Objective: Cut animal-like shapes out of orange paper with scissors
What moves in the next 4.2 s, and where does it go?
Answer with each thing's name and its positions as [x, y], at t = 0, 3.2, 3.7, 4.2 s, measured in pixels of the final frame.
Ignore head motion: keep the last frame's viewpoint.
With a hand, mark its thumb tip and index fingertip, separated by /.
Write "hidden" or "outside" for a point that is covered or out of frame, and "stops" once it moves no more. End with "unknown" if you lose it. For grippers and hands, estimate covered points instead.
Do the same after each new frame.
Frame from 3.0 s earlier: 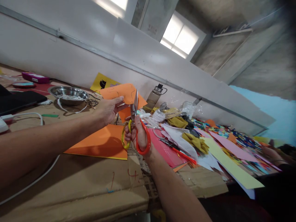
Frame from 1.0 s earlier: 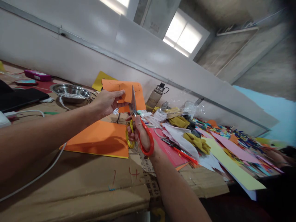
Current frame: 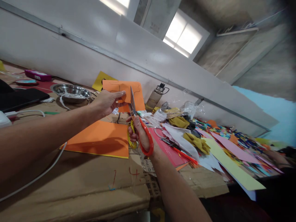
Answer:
orange paper with animal outline: [126, 94] [123, 105] [118, 113] [120, 119]
scissors with red and yellow handles: [136, 120] [137, 118] [139, 118] [142, 119]
left hand: [127, 93]/[125, 90] [124, 96]/[125, 87] [130, 100]/[126, 100] [129, 103]/[130, 99]

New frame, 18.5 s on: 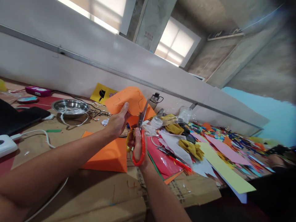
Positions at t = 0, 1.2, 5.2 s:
orange paper with animal outline: [129, 104] [129, 104] [127, 97]
left hand: [128, 102]/[130, 96] [127, 99]/[129, 98] [119, 94]/[120, 90]

